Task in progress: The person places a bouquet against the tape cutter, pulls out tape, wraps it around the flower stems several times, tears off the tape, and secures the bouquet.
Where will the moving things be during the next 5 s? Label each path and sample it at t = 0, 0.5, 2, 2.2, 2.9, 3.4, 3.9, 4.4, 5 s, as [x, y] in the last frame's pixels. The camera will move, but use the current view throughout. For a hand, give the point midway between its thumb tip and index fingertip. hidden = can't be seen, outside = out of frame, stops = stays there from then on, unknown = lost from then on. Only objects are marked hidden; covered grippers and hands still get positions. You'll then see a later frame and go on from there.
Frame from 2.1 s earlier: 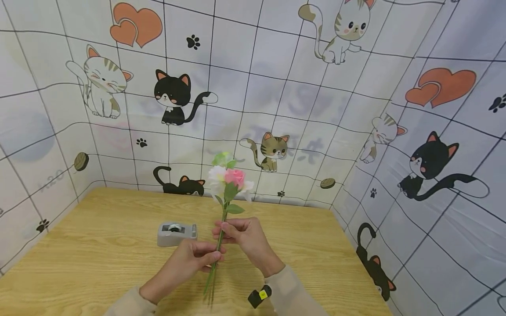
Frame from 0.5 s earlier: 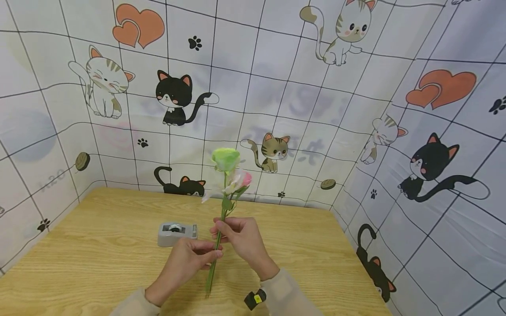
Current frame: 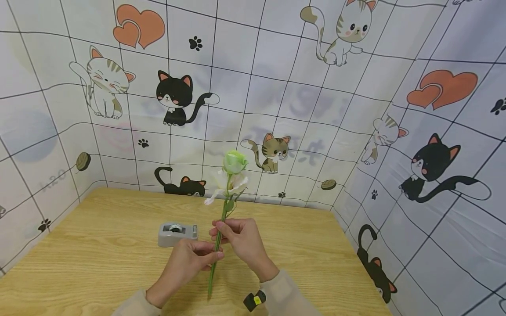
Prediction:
bouquet of artificial flowers: [226, 209] [225, 209] [224, 209] [224, 209] [234, 206] [247, 207] [265, 207] [281, 210] [299, 218]
left hand: [226, 254] [226, 255] [227, 253] [226, 254] [222, 253] [210, 252] [198, 248] [184, 245] [172, 241]
right hand: [216, 225] [216, 230] [218, 239] [219, 239] [230, 235] [244, 234] [263, 232] [281, 233] [302, 238]

